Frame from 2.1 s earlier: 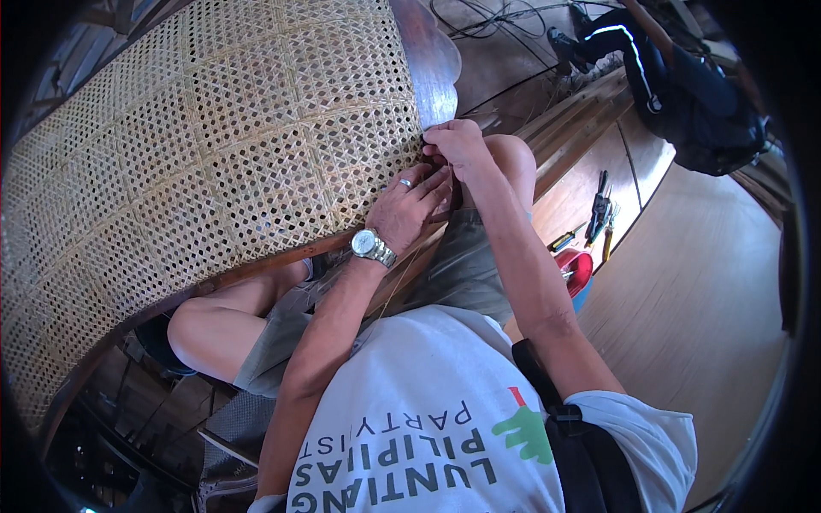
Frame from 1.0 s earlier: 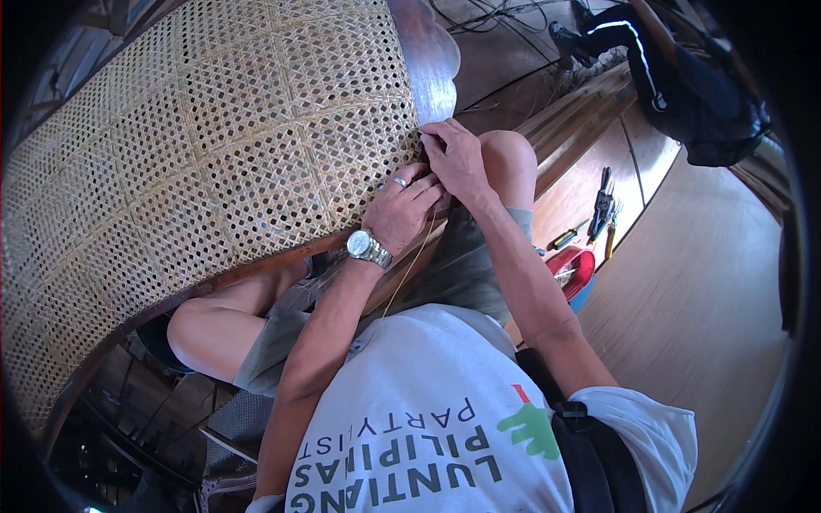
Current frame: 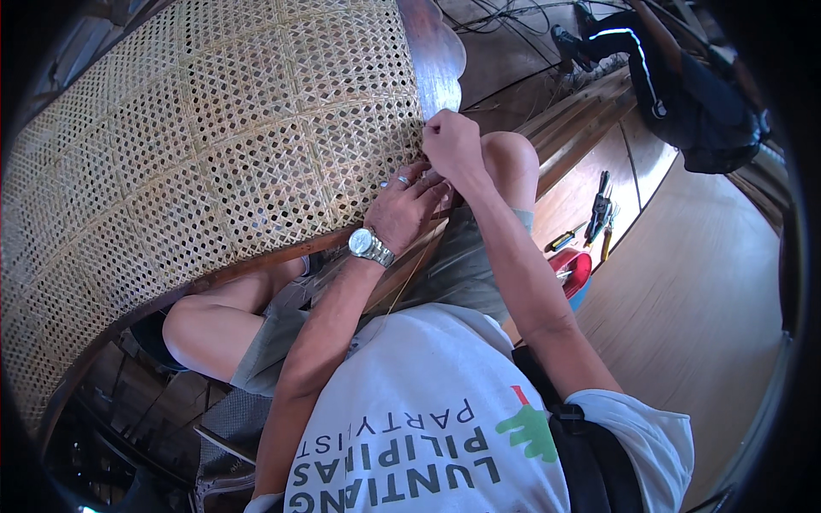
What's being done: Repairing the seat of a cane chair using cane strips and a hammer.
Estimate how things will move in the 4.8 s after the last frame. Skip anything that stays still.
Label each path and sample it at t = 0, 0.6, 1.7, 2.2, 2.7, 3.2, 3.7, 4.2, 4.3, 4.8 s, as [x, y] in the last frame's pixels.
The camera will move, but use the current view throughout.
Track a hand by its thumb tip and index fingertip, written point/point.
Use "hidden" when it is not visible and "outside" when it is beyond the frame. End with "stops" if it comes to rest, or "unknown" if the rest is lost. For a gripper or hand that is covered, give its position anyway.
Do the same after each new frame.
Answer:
thin cane strip: [416, 265] [424, 254] [438, 241] [434, 243] [441, 242] stops
left hand: [436, 201]/[446, 183] [433, 205]/[445, 190] [404, 121]/[390, 41] [407, 122]/[403, 61] [411, 129]/[414, 124] [412, 130]/[420, 126] [405, 131]/[417, 127] [400, 133]/[415, 129] [404, 130]/[416, 129] [406, 129]/[417, 124]
right hand: [429, 130]/[431, 127] [421, 131]/[426, 130] [416, 137]/[416, 135] [411, 137]/[415, 139] [410, 135]/[416, 140] [410, 137]/[410, 136] [407, 139]/[410, 142] [414, 137]/[414, 144] [414, 138]/[414, 143] [408, 143]/[411, 148]

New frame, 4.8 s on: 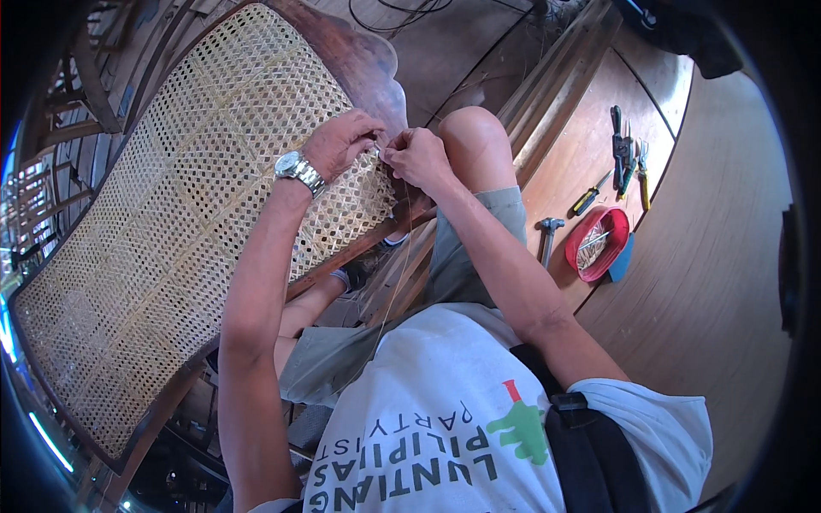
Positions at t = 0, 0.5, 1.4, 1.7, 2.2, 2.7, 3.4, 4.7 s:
small metal hammer: [548, 241] [548, 241] [547, 237] [551, 237] [496, 158] [412, 164] [400, 158] [407, 147]
left hand: [369, 144]/[377, 136] [364, 144]/[376, 136] [383, 174]/[352, 128] [385, 187]/[333, 141] [381, 178]/[356, 145] stops
right hand: [382, 154]/[391, 157] [383, 153]/[390, 155] [529, 251]/[545, 245] [542, 250]/[553, 253] [496, 200]/[490, 200] [423, 202]/[425, 185] [414, 201]/[415, 168] [423, 195]/[423, 162]

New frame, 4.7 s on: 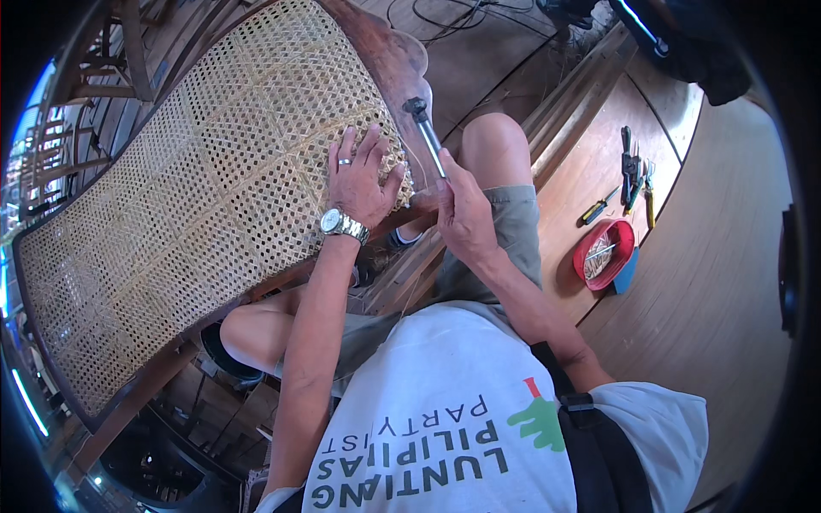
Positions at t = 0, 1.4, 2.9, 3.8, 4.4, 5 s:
small metal hammer: [430, 140] [457, 132] [450, 140] [559, 251] stops
left hand: [398, 169]/[384, 140] [404, 160]/[391, 133] [397, 170]/[378, 131] [381, 165]/[373, 140] [383, 165]/[371, 129] [401, 159]/[382, 126]
right hand: [441, 187]/[443, 154] [460, 172]/[466, 148] [463, 170]/[464, 161] [609, 256]/[610, 250] [603, 234]/[607, 231] [611, 234]/[613, 224]

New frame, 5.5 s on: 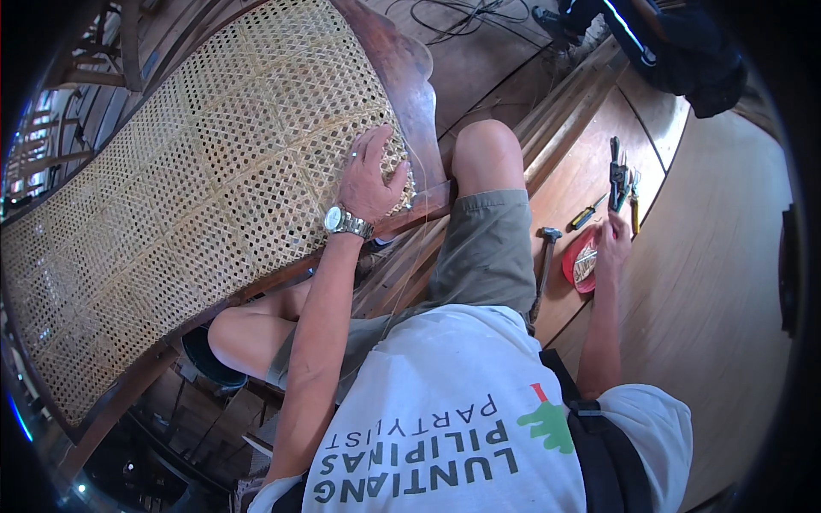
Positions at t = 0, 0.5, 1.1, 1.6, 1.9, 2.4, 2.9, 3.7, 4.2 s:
small wooden peg: hidden [424, 147] [427, 151] [432, 150] [429, 147] [429, 150] [414, 162] [416, 144] hidden
left hand: [403, 165]/[389, 129] [420, 187]/[410, 140] [412, 184]/[412, 155] [409, 180]/[410, 160] [414, 183]/[415, 152] [406, 176]/[408, 165] [398, 168]/[400, 162] [408, 174]/[401, 159] [423, 199]/[430, 188]
right hand: [602, 218]/[602, 211] [413, 156]/[419, 133] [417, 167]/[412, 144] [423, 166]/[423, 145] [417, 168]/[414, 147] [417, 165]/[415, 147] [407, 167]/[405, 163] [423, 143]/[426, 141] [415, 144]/[419, 143]

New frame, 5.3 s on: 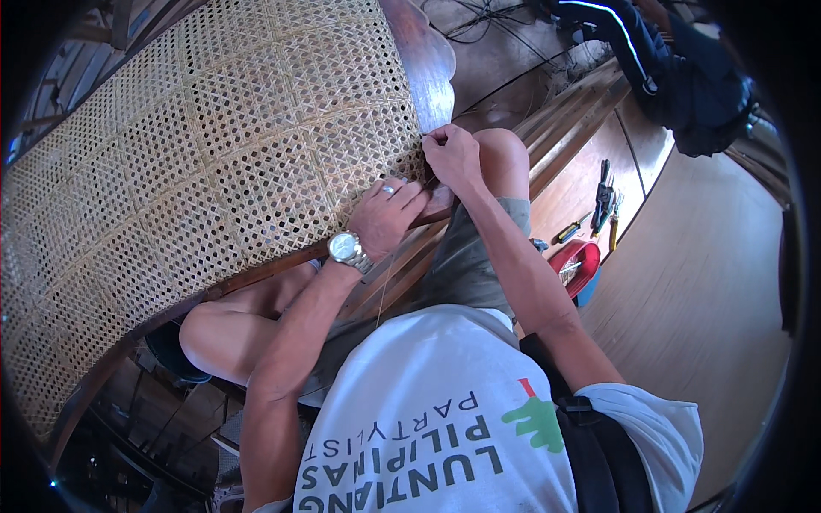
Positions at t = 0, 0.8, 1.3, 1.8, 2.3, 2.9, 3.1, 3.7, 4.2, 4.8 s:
small metal hammer: [539, 245] [539, 245] [539, 245] [539, 245] [542, 267] [476, 177] [479, 176] [455, 167] stops
left hand: [417, 210]/[427, 193] [411, 211]/[430, 191] [398, 210]/[416, 192] [396, 205]/[415, 190] [404, 208]/[419, 191] [404, 209]/[418, 193] [409, 211]/[421, 196] stops
right hand: [427, 139]/[429, 138] [423, 140]/[429, 140] [410, 143]/[416, 140] [536, 245]/[538, 243] [522, 284]/[527, 285] [457, 221]/[463, 212] [465, 215]/[476, 191] [456, 215]/[461, 187] [453, 212]/[458, 185] [451, 213]/[458, 180]

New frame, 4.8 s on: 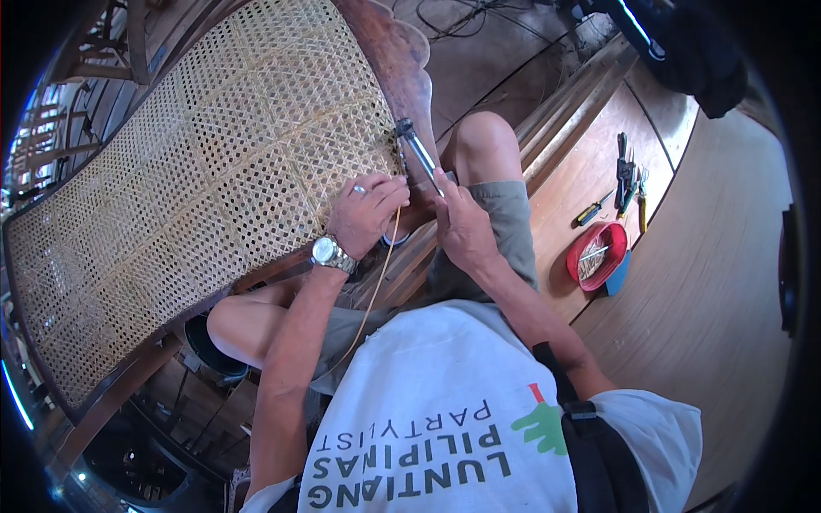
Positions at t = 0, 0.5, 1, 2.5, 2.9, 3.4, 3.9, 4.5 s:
small metal hammer: [421, 154] [452, 146] [426, 152] [429, 148] [542, 160] [551, 253] stops
thin cane strip: [381, 278] [384, 281] [387, 278] [387, 278] [388, 275] [392, 275] [381, 270] [390, 262]
left hand: [399, 210]/[405, 194] [398, 208]/[406, 193] [402, 203]/[407, 191] [405, 202]/[407, 189] [406, 203]/[406, 187] [402, 199]/[394, 177] [385, 185]/[390, 169] [390, 182]/[391, 166]
right hand: [439, 204]/[440, 169] [453, 195]/[458, 170] [441, 190]/[440, 163] [442, 192]/[441, 161] [531, 198]/[537, 185] [572, 252]/[576, 254] [577, 265]/[583, 263] [591, 265]/[586, 257]

